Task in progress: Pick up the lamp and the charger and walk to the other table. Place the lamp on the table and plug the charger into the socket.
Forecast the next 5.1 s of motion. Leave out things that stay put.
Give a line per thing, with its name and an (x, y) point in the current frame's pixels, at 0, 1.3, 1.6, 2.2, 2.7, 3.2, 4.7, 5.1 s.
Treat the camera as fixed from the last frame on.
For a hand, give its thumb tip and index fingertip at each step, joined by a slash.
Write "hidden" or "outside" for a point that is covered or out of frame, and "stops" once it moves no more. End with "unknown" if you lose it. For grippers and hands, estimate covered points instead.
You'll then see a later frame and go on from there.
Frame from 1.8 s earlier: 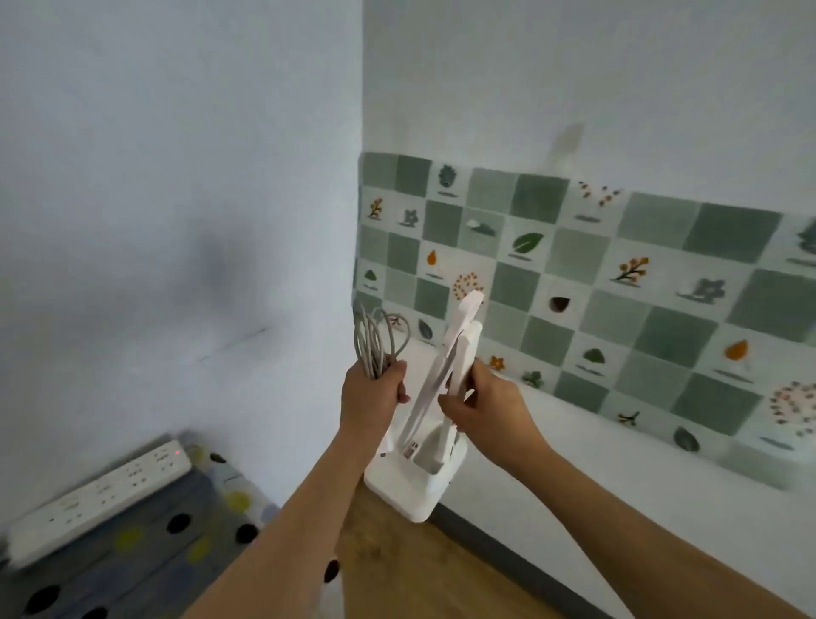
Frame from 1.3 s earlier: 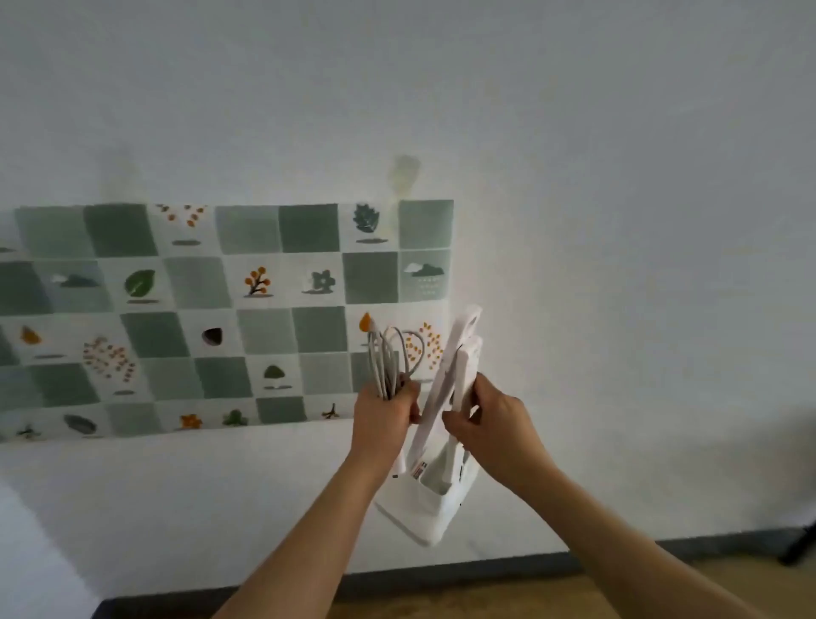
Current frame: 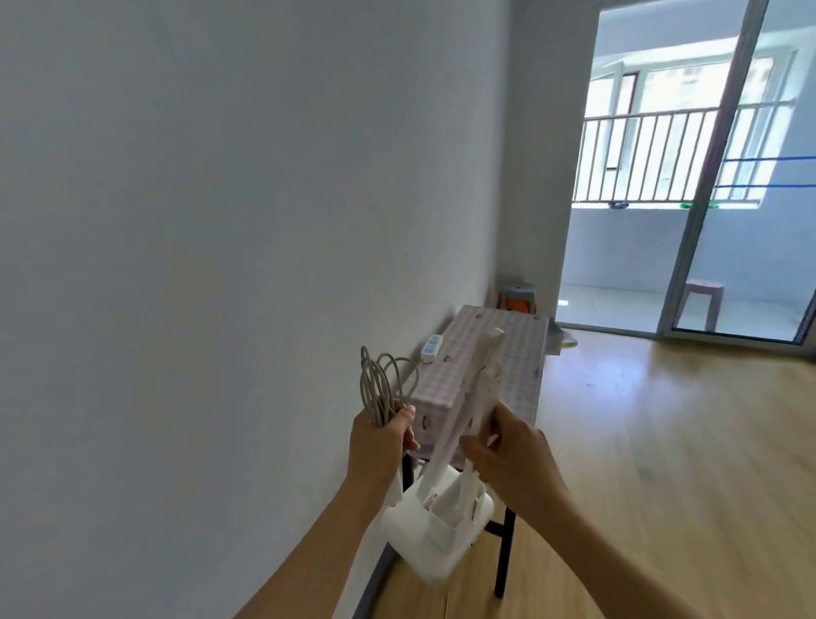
white folding desk lamp: (459, 459) (572, 291) (567, 285) (527, 276) (483, 277) (477, 279) (479, 285) (479, 285)
white charger with cable: (384, 392) (532, 276) (529, 274) (495, 276) (461, 287) (455, 289) (475, 307) (482, 321)
left hand: (408, 409)/(412, 429) (542, 286)/(545, 283) (539, 283)/(542, 281) (504, 283)/(507, 281) (470, 291)/(470, 288) (464, 292)/(463, 290) (473, 312)/(471, 311) (492, 331)/(473, 330)
right hand: (460, 439)/(473, 433) (570, 281)/(574, 278) (564, 277)/(568, 274) (524, 268)/(525, 268) (479, 272)/(482, 271) (472, 272)/(475, 274) (484, 301)/(483, 302) (480, 306)/(478, 310)

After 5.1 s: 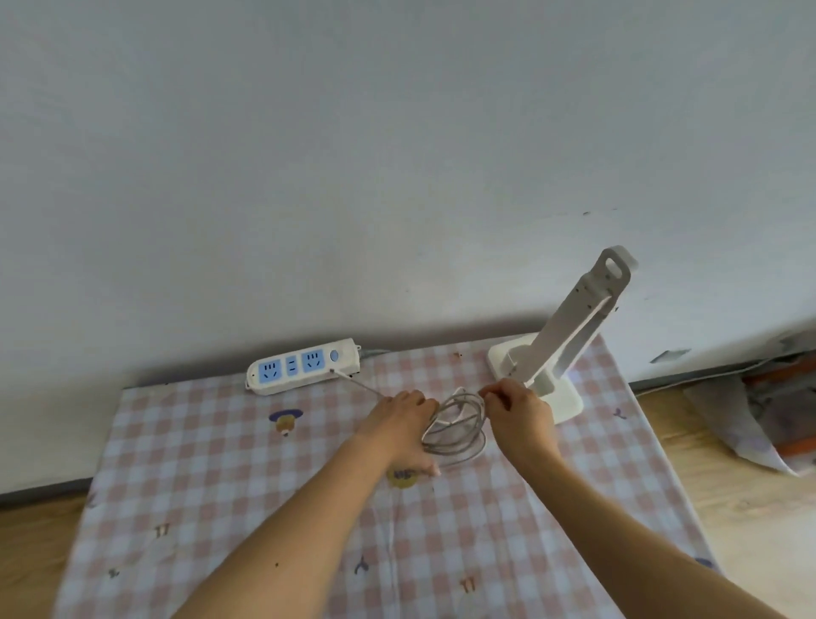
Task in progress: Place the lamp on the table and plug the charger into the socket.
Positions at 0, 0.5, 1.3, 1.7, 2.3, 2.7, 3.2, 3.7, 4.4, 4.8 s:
white charger with cable: (453, 425) (430, 468) (420, 444) (374, 395) (369, 387) (322, 376) (288, 356) (287, 349) (294, 364) (292, 362)
left hand: (438, 472)/(434, 414) (392, 458)/(392, 421) (392, 445)/(389, 407) (349, 353)/(339, 356) (333, 318)/(336, 325) (298, 314)/(294, 327) (252, 323)/(254, 323) (251, 311)/(278, 327) (276, 334)/(286, 346) (292, 335)/(285, 343)
right hand: (494, 393)/(480, 393) (425, 419)/(412, 418) (427, 422)/(423, 436) (465, 374)/(462, 386) (475, 375)/(472, 363) (333, 411)/(330, 408) (333, 343)/(332, 366) (338, 331)/(336, 346) (344, 342)/(343, 354) (338, 347)/(337, 357)

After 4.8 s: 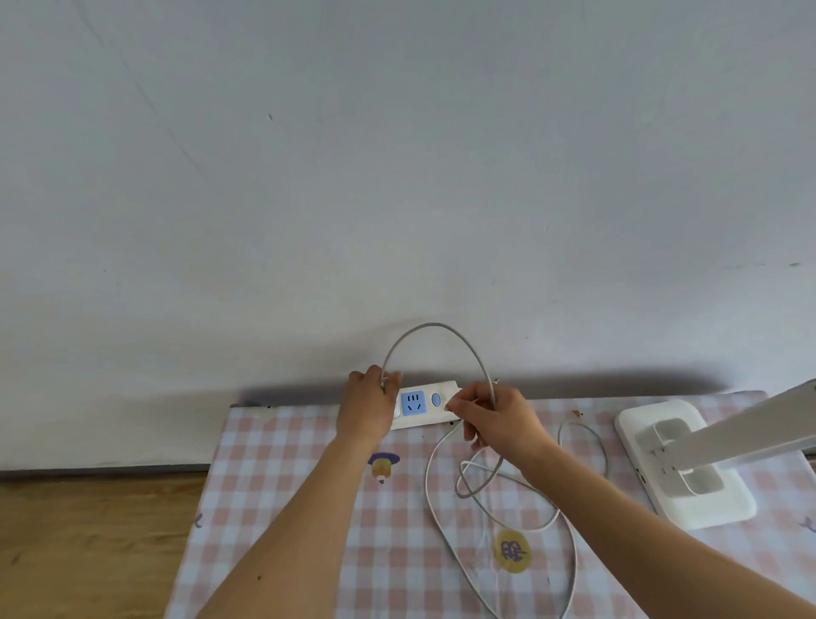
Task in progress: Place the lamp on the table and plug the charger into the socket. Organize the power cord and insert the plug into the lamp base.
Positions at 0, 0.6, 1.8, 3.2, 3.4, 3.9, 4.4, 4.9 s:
white charger with cable: (393, 402) (406, 402) (452, 472) (437, 479) (438, 477) (455, 464) (434, 447) (400, 412)
left hand: (395, 374)/(386, 379) (404, 378)/(390, 382) (445, 485)/(452, 490) (443, 480)/(442, 473) (447, 479)/(443, 472) (474, 477)/(466, 450) (445, 398)/(441, 423) (389, 362)/(392, 374)
right hand: (452, 400)/(450, 412) (467, 420)/(466, 426) (548, 521)/(557, 537) (557, 547)/(519, 536) (509, 575)/(495, 537) (515, 490)/(489, 487) (586, 445)/(578, 398) (477, 381)/(478, 389)

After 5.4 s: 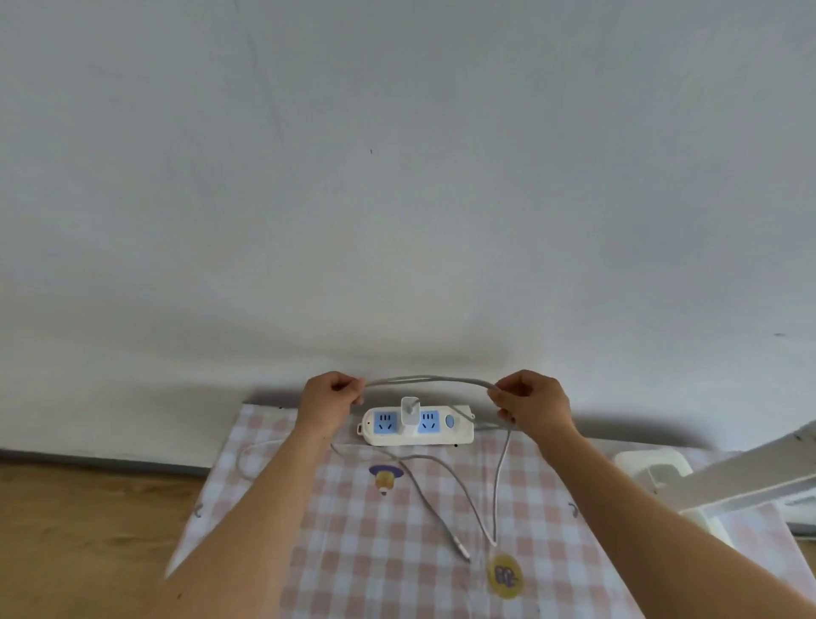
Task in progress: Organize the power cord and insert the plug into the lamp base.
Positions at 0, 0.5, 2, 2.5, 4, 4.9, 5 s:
white charger with cable: (411, 413) (410, 423) (388, 450) (409, 458) (419, 421) (414, 423) (412, 422)
left hand: (361, 380)/(362, 392) (356, 406)/(356, 411) (311, 428)/(310, 414) (398, 432)/(405, 424) (394, 389)/(397, 391) (555, 506)/(541, 523) (558, 524)/(543, 514)
right hand: (491, 395)/(496, 395) (484, 413)/(480, 420) (438, 507)/(423, 516) (473, 557)/(455, 551) (478, 427)/(485, 386) (622, 545)/(598, 533) (665, 562)/(650, 549)

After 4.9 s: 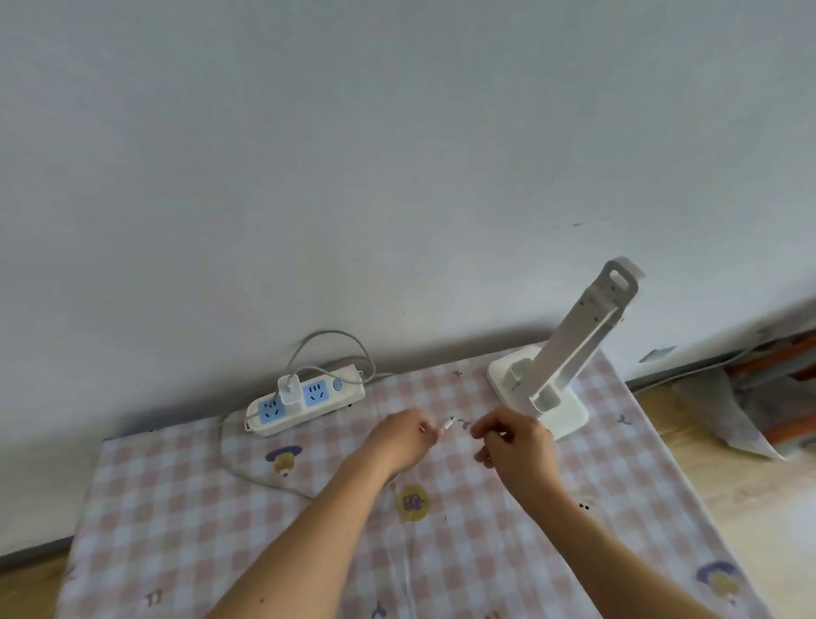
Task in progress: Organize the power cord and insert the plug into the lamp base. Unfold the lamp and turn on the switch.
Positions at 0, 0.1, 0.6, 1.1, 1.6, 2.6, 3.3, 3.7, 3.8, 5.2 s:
white folding desk lamp: (561, 355) (561, 355) (560, 358) (567, 344) (567, 331) (547, 352) (525, 354) (487, 365) (486, 365) (482, 372)
left hand: (442, 427)/(434, 447) (449, 442)/(437, 438) (456, 421)/(452, 423) (473, 398)/(467, 411) (468, 387)/(469, 404) (464, 397)/(469, 419) (453, 404)/(455, 425) (438, 413)/(434, 419) (439, 413)/(436, 416) (482, 373)/(479, 357)
right hand: (498, 440)/(475, 437) (531, 440)/(517, 434) (536, 418)/(550, 391) (518, 395)/(529, 390) (506, 375)/(516, 373) (500, 391)/(512, 380) (486, 395)/(496, 386) (459, 403)/(472, 400) (456, 403)/(471, 399) (497, 384)/(489, 354)

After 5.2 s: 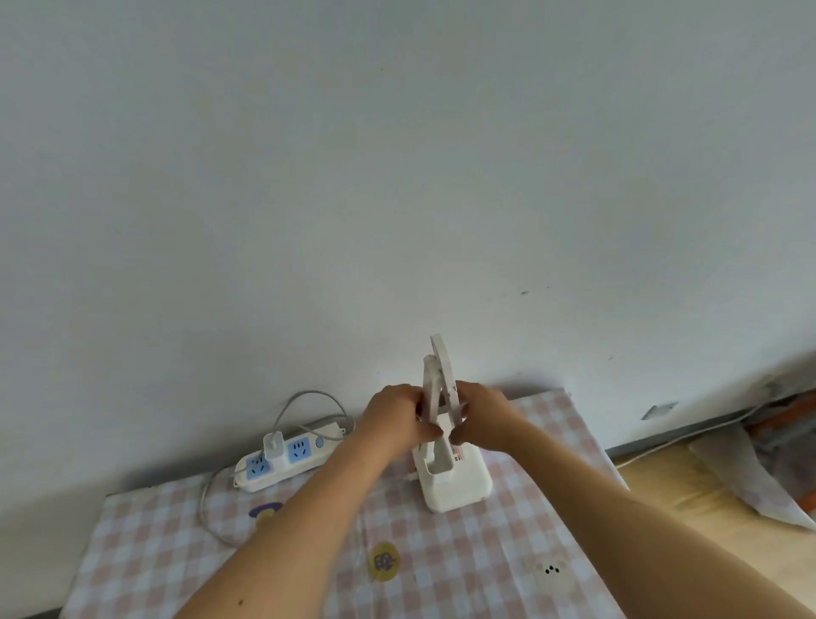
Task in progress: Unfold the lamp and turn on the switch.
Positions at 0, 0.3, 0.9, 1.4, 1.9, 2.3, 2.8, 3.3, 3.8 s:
white folding desk lamp: (442, 428) (444, 426) (444, 423) (441, 416) (442, 413) stops
right hand: (455, 438)/(449, 410) (458, 438)/(450, 411) (474, 430)/(469, 407) (520, 397)/(500, 374) (550, 361)/(525, 343) (546, 379)/(519, 341) (526, 370)/(499, 344) (532, 349)/(498, 327) (532, 337)/(500, 320)

